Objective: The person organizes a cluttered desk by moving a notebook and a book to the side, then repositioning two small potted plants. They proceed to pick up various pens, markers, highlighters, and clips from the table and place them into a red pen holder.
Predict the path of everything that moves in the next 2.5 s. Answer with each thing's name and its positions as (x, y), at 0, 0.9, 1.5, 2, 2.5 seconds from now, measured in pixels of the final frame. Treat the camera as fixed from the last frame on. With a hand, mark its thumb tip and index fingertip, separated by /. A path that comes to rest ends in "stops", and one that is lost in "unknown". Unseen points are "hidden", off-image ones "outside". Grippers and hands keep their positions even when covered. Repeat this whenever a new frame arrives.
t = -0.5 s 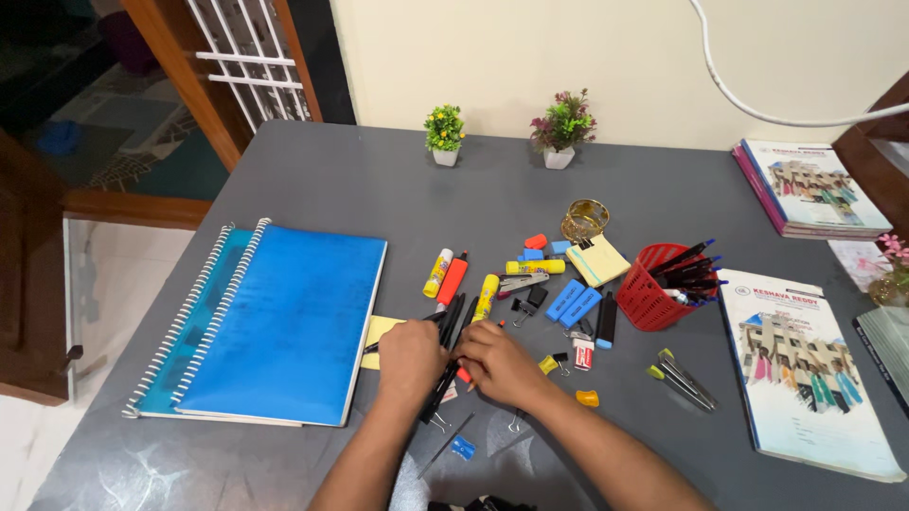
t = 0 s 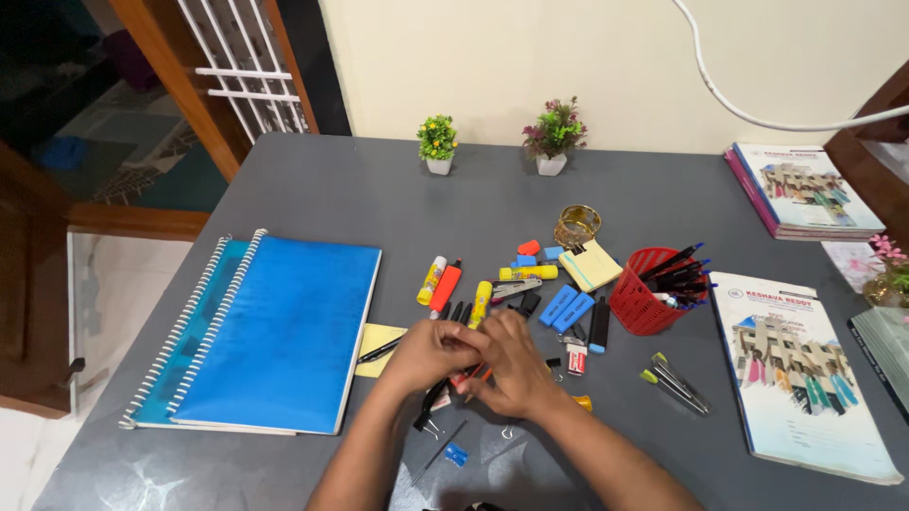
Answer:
black pen with red tip: (452, 372) (732, 269) (747, 269) (739, 275) (715, 257)
left hand: (477, 353)/(477, 348) (522, 317)/(534, 304) (540, 322)/(550, 310) (550, 327)/(560, 316) (544, 328)/(554, 316)
right hand: (458, 383)/(462, 331) (812, 248)/(751, 266) (854, 251)/(767, 275) (823, 251)/(759, 280) (750, 233)/(736, 229)

